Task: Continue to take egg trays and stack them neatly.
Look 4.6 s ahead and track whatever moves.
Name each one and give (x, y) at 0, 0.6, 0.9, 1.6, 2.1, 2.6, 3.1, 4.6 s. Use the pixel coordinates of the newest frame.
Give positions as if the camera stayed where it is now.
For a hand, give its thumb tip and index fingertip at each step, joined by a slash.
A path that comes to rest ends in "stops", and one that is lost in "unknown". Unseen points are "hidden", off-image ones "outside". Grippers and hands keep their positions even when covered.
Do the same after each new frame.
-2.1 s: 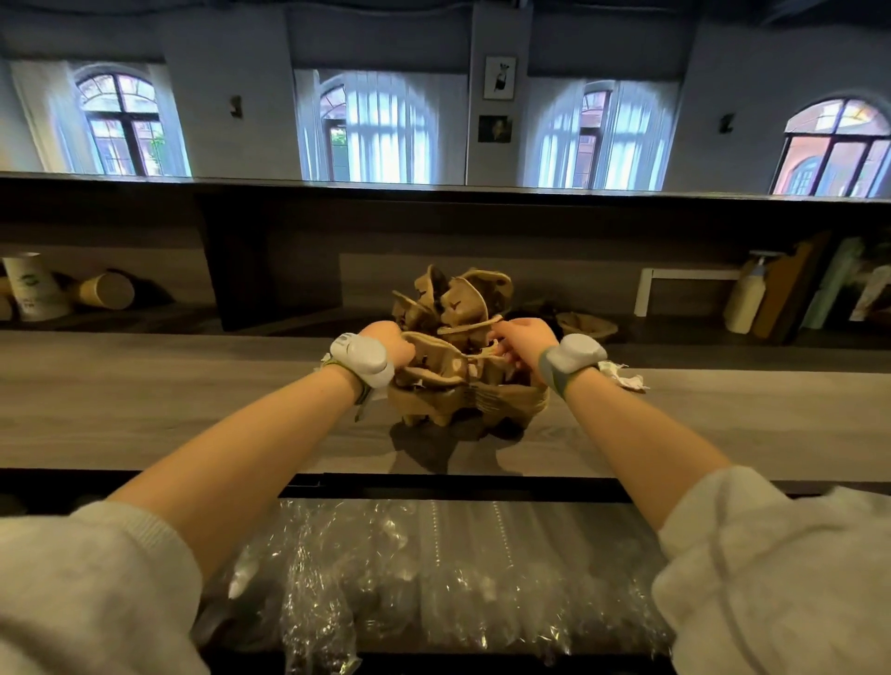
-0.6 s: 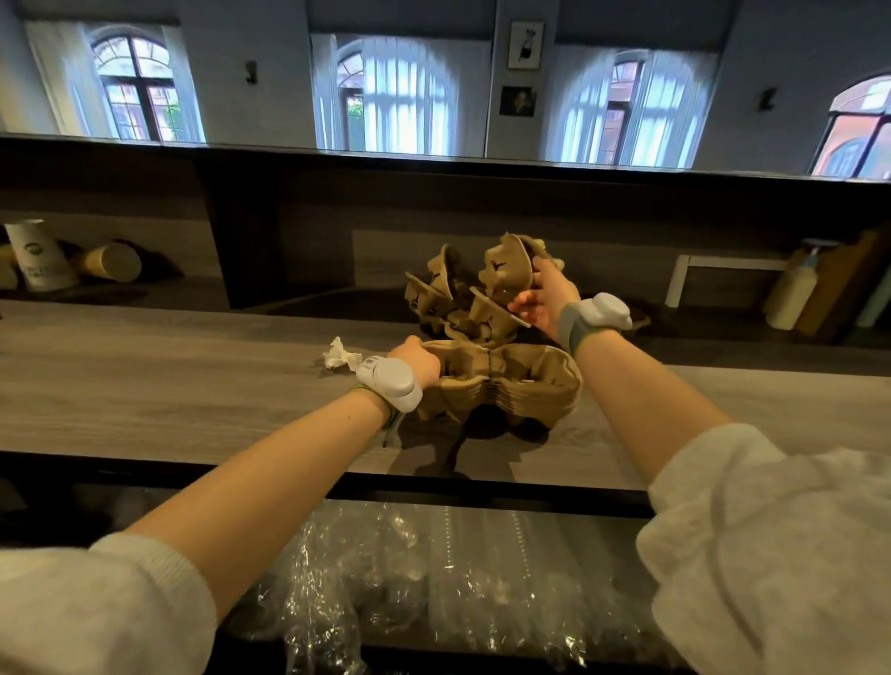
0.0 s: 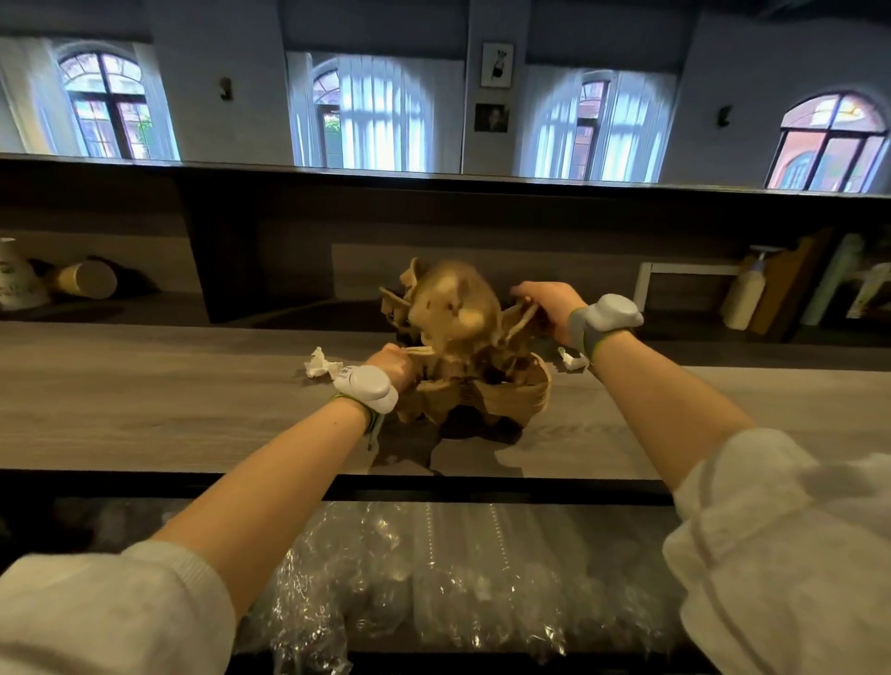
brown pulp cup tray: (510, 334) (488, 356) (492, 341) (471, 353) hidden hidden hidden hidden
brown pulp cup tray: (454, 306) (466, 320) (466, 320) (466, 320) (466, 320) (473, 317) (484, 303) hidden
left hand: (404, 364)/(402, 366) (413, 300)/(436, 333) (440, 313)/(442, 341) (425, 331)/(424, 338) (424, 342)/(423, 351) (458, 300)/(431, 317) (449, 306)/(439, 307) (411, 349)/(402, 366)
right hand: (508, 291)/(511, 302) (532, 294)/(534, 307) (560, 351)/(562, 313) (536, 340)/(527, 344) (530, 351)/(524, 355) (538, 351)/(531, 363) (537, 351)/(531, 361) (543, 347)/(547, 371)

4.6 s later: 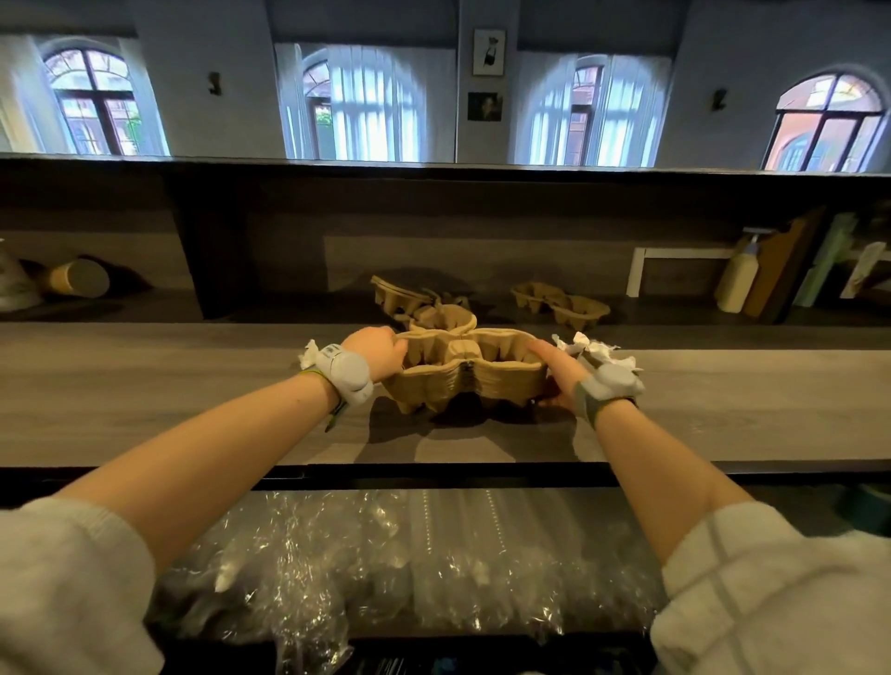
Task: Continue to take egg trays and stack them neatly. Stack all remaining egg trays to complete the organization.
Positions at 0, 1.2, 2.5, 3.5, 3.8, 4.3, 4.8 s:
stack of brown pulp trays: (464, 370) (468, 367) (444, 380) stops
brown pulp cup tray: (400, 295) (411, 294) (449, 315) (444, 319) (436, 312) (443, 278) (442, 335)
left hand: (403, 340)/(394, 357) (404, 282)/(388, 296) (430, 295)/(441, 305) (414, 299)/(422, 304) (404, 296)/(407, 301) (384, 306)/(386, 309) (380, 302)/(380, 330)
right hand: (534, 335)/(539, 358) (543, 332)/(526, 354) (474, 290)/(473, 288) (469, 300)/(469, 293) (462, 288)/(462, 282) (486, 280)/(485, 274) (508, 325)/(515, 319)

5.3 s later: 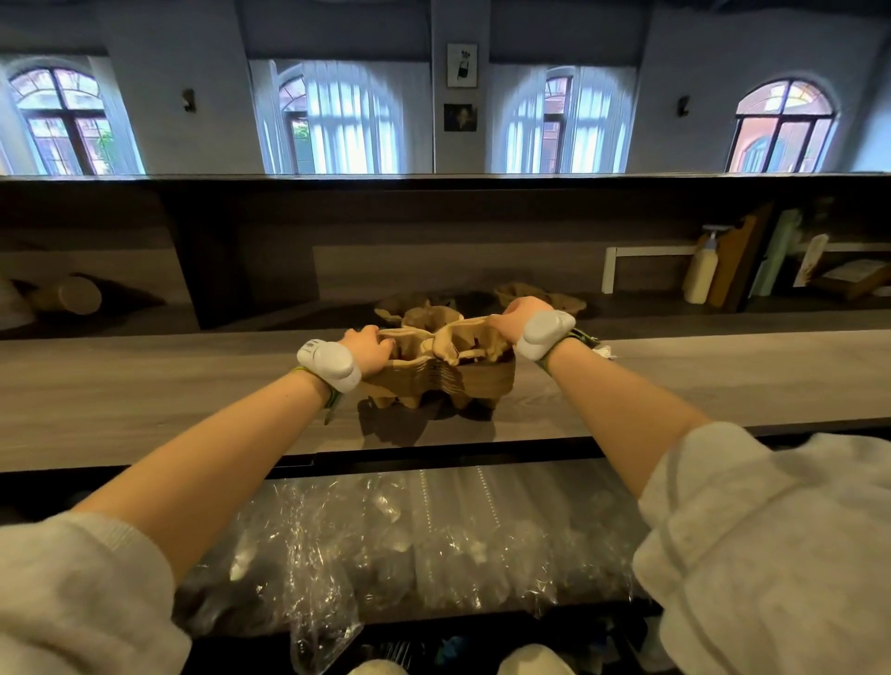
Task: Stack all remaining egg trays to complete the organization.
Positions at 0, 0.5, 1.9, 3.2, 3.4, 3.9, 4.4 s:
stack of brown pulp trays: (436, 373) (436, 373) (447, 362) stops
brown pulp cup tray: (432, 317) (432, 317) (432, 317) (426, 317) (408, 305) (430, 296) (444, 318)
left hand: (390, 339)/(377, 336) (381, 344)/(374, 343) (387, 348)/(383, 336) (407, 325)/(408, 328) (394, 301)/(399, 311) (404, 284)/(415, 291) (419, 293)/(422, 302)
right hand: (489, 313)/(501, 328) (489, 307)/(492, 321) (506, 333)/(509, 359) (524, 325)/(513, 340) (525, 327)/(512, 341) (521, 313)/(517, 333) (503, 304)/(502, 312)

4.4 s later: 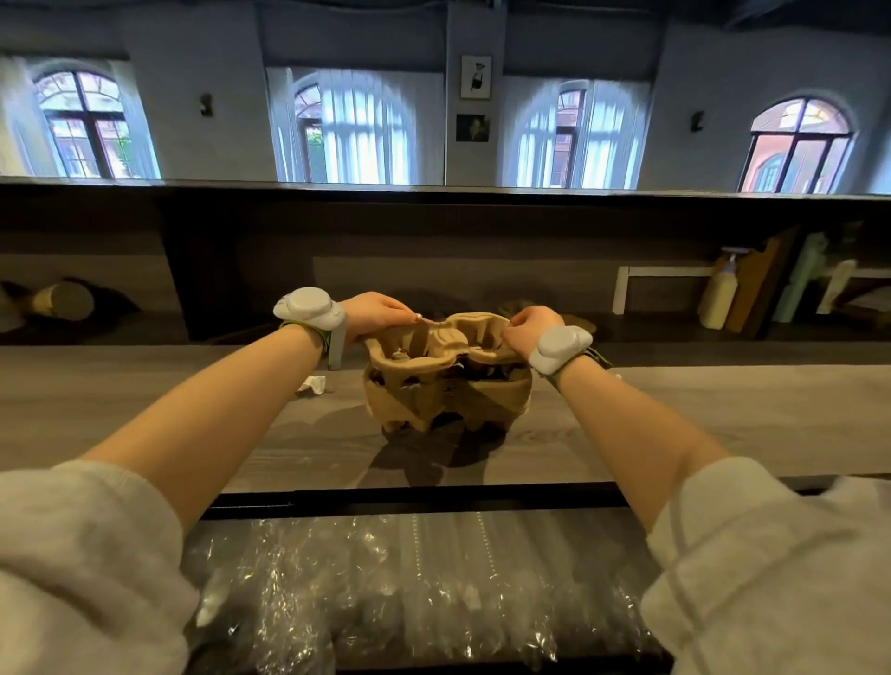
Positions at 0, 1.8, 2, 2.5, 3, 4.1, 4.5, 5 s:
stack of brown pulp trays: (448, 395) (447, 383) (442, 383) (447, 377) (446, 375) (448, 371) (449, 370) (450, 361)
brown pulp cup tray: (546, 312) (546, 312) (546, 312) (546, 318) (543, 308) (448, 343) hidden hidden
left hand: (417, 316)/(419, 324) (388, 348)/(388, 376) (387, 347)/(385, 373) (396, 336)/(394, 360) (396, 335)/(394, 362) (387, 346)/(391, 359) (388, 346)/(388, 358) (399, 343)/(391, 363)
right hand: (507, 331)/(505, 337) (507, 358)/(506, 359) (522, 329)/(518, 351) (563, 329)/(574, 333) (571, 316)/(575, 335) (507, 340)/(512, 330) (512, 342)/(515, 333) (478, 307)/(500, 321)

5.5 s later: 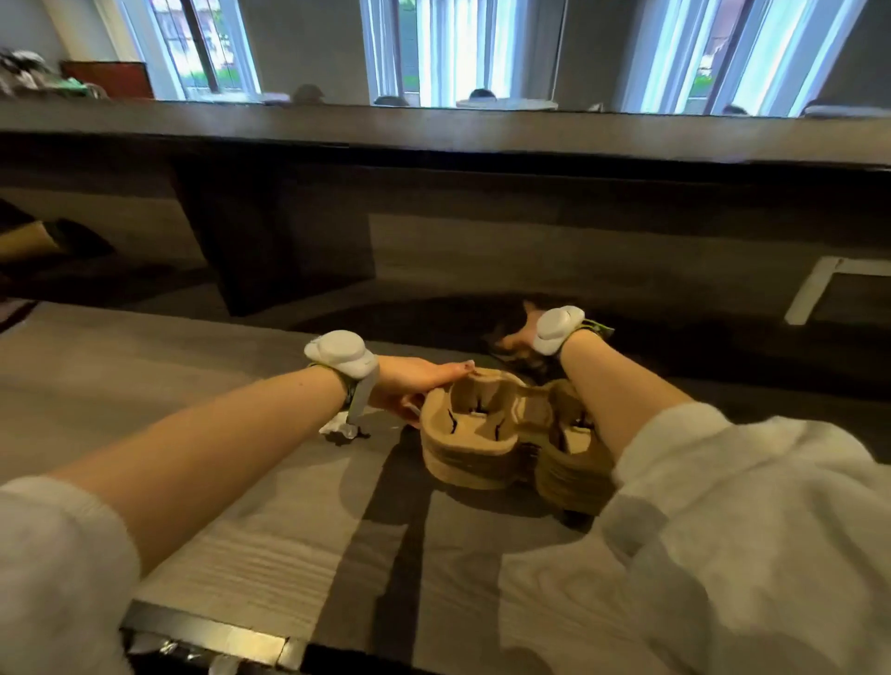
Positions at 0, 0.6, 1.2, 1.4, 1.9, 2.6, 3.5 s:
stack of brown pulp trays: (522, 438) (531, 436) (534, 445) (534, 445) (534, 445) (531, 435) (461, 338)
brown pulp cup tray: (518, 348) (528, 305) (553, 330) (573, 347) (540, 416) hidden hidden
left hand: (470, 364)/(469, 400) (485, 357)/(457, 385) (527, 306)/(518, 321) (552, 315)/(538, 350) (471, 369)/(442, 362) (461, 383)/(445, 409) (390, 330)/(382, 351)
right hand: (510, 337)/(530, 315) (529, 293)/(544, 299) (582, 252)/(553, 331) (590, 310)/(597, 351) (647, 382)/(634, 380) (624, 396)/(642, 439) (537, 340)/(545, 365)

